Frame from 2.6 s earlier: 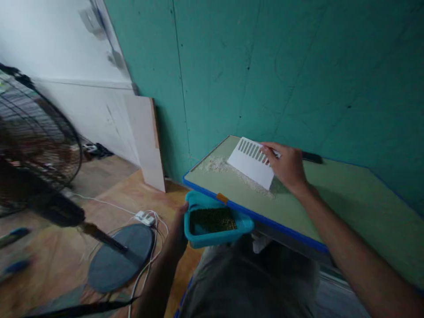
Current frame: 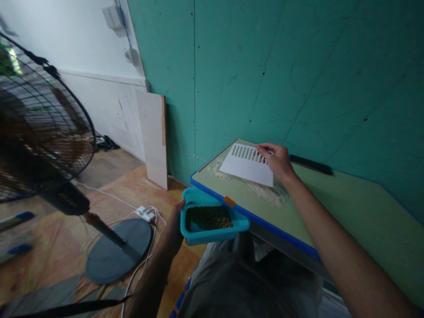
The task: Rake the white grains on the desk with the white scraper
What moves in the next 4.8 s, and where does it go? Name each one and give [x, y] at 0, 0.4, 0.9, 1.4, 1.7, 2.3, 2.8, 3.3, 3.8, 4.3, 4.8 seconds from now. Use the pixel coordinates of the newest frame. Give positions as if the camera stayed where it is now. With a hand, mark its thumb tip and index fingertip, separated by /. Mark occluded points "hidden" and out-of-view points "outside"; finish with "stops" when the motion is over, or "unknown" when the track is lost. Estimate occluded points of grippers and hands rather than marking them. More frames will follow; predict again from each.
white slotted scraper: [248, 165] [244, 167] [245, 167] [249, 168] [249, 170] [245, 171] [283, 178] [283, 188] [300, 173] [321, 207] [317, 210]
teal plastic tub of beans: [211, 218] [211, 218] [211, 218] [213, 219] [214, 219] [214, 219] [228, 230] [226, 229] [224, 228] [234, 233] [238, 236]
pile of white grains: [255, 188] [254, 190] [255, 190] [255, 191] [256, 192] [257, 195] [247, 173] stops
left hand: [186, 198]/[197, 198] [186, 199]/[197, 201] [186, 198]/[197, 200] [188, 199]/[199, 201] [188, 199]/[199, 201] [189, 199]/[200, 201] [201, 205]/[214, 206] [201, 203]/[214, 203] [200, 204]/[213, 204] [207, 207]/[219, 206] [209, 210]/[223, 210]
right hand: [257, 147]/[254, 149] [252, 147]/[249, 149] [252, 147]/[249, 148] [254, 147]/[252, 149] [253, 149]/[251, 150] [248, 149]/[246, 151] [277, 157]/[274, 157] [270, 167]/[270, 168] [305, 153]/[303, 150] [336, 187]/[334, 183] [335, 189]/[334, 184]

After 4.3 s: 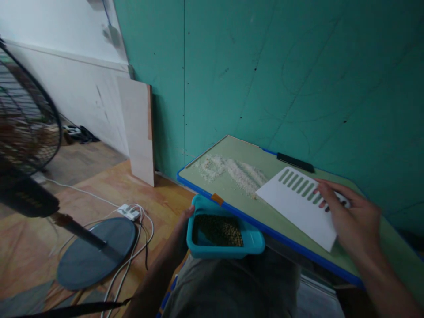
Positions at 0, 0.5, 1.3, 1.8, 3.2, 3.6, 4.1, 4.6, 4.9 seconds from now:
white slotted scraper: [303, 204] [301, 206] [276, 179] [233, 155] [230, 162] [231, 164] [230, 165] [229, 167] [226, 167]
teal plastic tub of beans: [221, 231] [225, 233] [222, 231] [212, 227] [209, 223] [209, 223] [209, 223] [200, 218] [197, 216]
pile of white grains: [235, 173] [235, 173] [235, 173] [235, 173] [240, 187] [241, 188] [242, 189] stops
left hand: [195, 206]/[208, 204] [197, 208]/[211, 208] [195, 207]/[208, 206] [186, 204]/[200, 204] [182, 203]/[190, 207] [182, 202]/[191, 207] [183, 203]/[195, 204] [175, 198]/[186, 200] [170, 196]/[180, 199]
right hand: [318, 185]/[316, 181] [317, 187]/[316, 182] [290, 157]/[288, 154] [242, 140]/[242, 139] [239, 148]/[237, 147] [240, 149]/[237, 148] [238, 149]/[235, 148] [235, 149]/[232, 150] [233, 151]/[229, 150]

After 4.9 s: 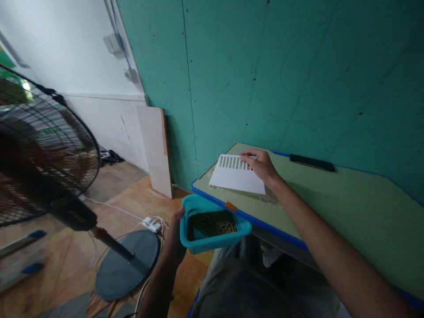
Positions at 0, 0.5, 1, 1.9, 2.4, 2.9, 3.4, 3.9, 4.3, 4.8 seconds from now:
white slotted scraper: [237, 174] [235, 177] [235, 178] [255, 177] [253, 175] [250, 174] [283, 172] [294, 177] [296, 180] [309, 190]
teal plastic tub of beans: [213, 224] [213, 224] [214, 224] [215, 224] [215, 225] [215, 225] [228, 232] [231, 234] [230, 234] [241, 241]
pile of white grains: [256, 196] [258, 199] [257, 200] [255, 196] [253, 196] [252, 196] [245, 181] stops
left hand: [187, 206]/[196, 208] [187, 207]/[196, 207] [187, 206]/[197, 206] [188, 206]/[199, 207] [188, 207]/[199, 208] [188, 207]/[200, 208] [201, 211]/[210, 216] [203, 212]/[212, 219] [202, 212]/[213, 212] [211, 216]/[223, 217]
right hand: [241, 158]/[238, 157] [236, 160]/[234, 159] [236, 160]/[233, 160] [252, 159]/[249, 159] [251, 158]/[247, 158] [249, 157]/[245, 156] [281, 154]/[278, 152] [289, 159]/[286, 157] [289, 161]/[285, 160] [295, 169]/[291, 167]

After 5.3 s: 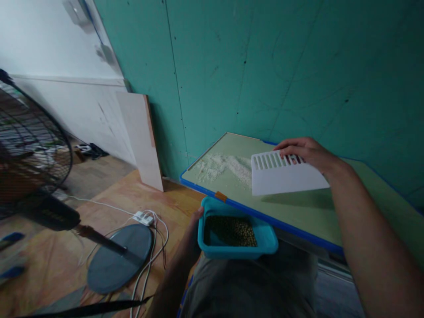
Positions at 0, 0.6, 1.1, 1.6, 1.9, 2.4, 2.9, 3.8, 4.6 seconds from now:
white slotted scraper: [287, 172] [243, 154] [235, 160] [231, 161] [229, 165] [244, 165] [245, 165] [225, 160] [224, 162]
teal plastic tub of beans: [234, 231] [208, 216] [204, 215] [204, 214] [204, 214] [204, 214] [204, 215] [204, 214] [200, 215]
pile of white grains: [235, 170] [235, 170] [235, 180] [235, 182] [235, 187] [236, 185] [236, 187] [241, 180] [245, 183]
left hand: [203, 208]/[216, 211] [180, 200]/[191, 203] [175, 199]/[186, 201] [175, 199]/[187, 202] [176, 199]/[187, 198] [175, 199]/[188, 198] [176, 199]/[188, 200] [177, 200]/[188, 200] [173, 200]/[183, 198]
right hand: [278, 154]/[274, 152] [249, 137]/[248, 136] [240, 143]/[238, 144] [236, 144]/[233, 144] [232, 147]/[228, 146] [244, 146]/[241, 146] [244, 148]/[240, 147] [234, 146]/[232, 144] [233, 147]/[230, 145]

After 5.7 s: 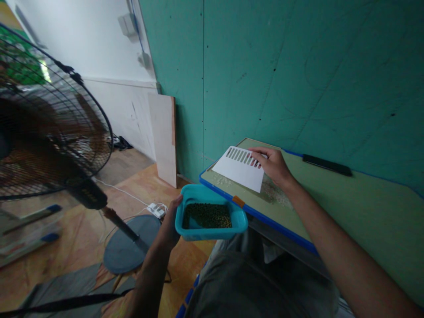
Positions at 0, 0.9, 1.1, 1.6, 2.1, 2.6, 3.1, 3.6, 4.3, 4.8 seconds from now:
white slotted scraper: [240, 169] [236, 170] [236, 170] [234, 171] [232, 171] [231, 172] [230, 176] [230, 178] [230, 172] [231, 176]
teal plastic tub of beans: [209, 215] [206, 214] [200, 212] [195, 204] stops
pile of white grains: [266, 190] [265, 189] [265, 189] [264, 188] [263, 188] [263, 189] [263, 189] [263, 189] [255, 178] [255, 178]
left hand: [184, 195]/[196, 197] [182, 195]/[193, 195] [177, 193]/[188, 196] [170, 191]/[181, 192] [172, 191]/[181, 193] [173, 192]/[184, 190] [173, 191]/[185, 188] [174, 192]/[184, 191] stops
right hand: [251, 153]/[247, 151] [246, 155]/[242, 152] [246, 155]/[243, 151] [245, 155]/[240, 151] [243, 154]/[239, 151] [241, 156]/[238, 153] [240, 161]/[237, 156] [239, 165]/[236, 158] [240, 159]/[237, 153] [240, 162]/[236, 156]

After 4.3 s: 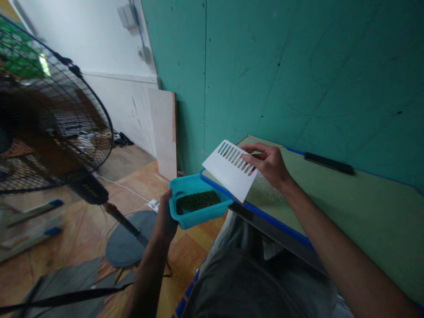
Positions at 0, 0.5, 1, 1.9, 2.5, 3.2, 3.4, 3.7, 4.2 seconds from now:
white slotted scraper: [231, 170] [232, 174] [251, 167] [239, 149] [235, 139] [246, 146] [236, 149] [229, 155] [227, 157]
right hand: [242, 156]/[238, 150] [242, 159]/[238, 153] [261, 156]/[256, 150] [249, 138]/[245, 142] [250, 129]/[244, 135] [258, 142]/[253, 141] [248, 145]/[240, 147] [241, 153]/[233, 154] [242, 154]/[232, 156]

